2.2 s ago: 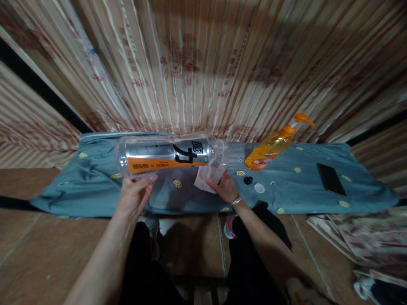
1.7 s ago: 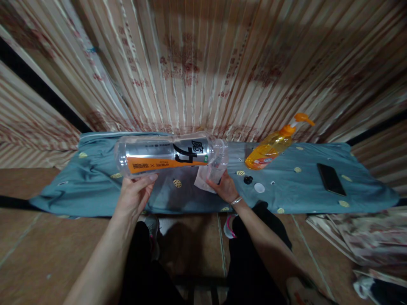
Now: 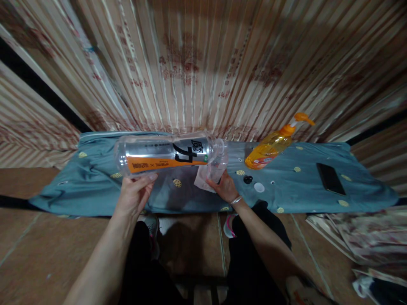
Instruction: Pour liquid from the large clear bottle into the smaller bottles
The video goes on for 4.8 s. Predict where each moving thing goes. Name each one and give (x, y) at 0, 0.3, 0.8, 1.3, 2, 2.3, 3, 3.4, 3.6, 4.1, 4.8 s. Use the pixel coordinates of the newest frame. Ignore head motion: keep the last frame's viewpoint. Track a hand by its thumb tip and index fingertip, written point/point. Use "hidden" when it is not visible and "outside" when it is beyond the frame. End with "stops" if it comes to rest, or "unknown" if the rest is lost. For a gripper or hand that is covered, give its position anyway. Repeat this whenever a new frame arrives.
left hand: (162, 175)/(147, 155) (162, 176)/(146, 154) (162, 175)/(146, 154) (162, 175)/(147, 156) (161, 175)/(147, 151) (160, 174)/(147, 151) (151, 171)/(142, 156) (149, 175)/(141, 160) (149, 173)/(140, 159) (158, 178)/(144, 164) (155, 172)/(148, 163)

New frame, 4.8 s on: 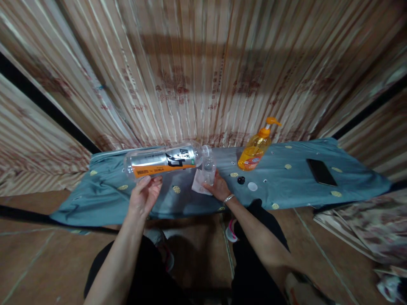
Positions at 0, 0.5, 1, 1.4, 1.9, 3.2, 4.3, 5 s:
left hand: (154, 176)/(149, 171) (162, 176)/(151, 165) (162, 175)/(152, 173) (161, 176)/(151, 174) (154, 175)/(148, 173) stops

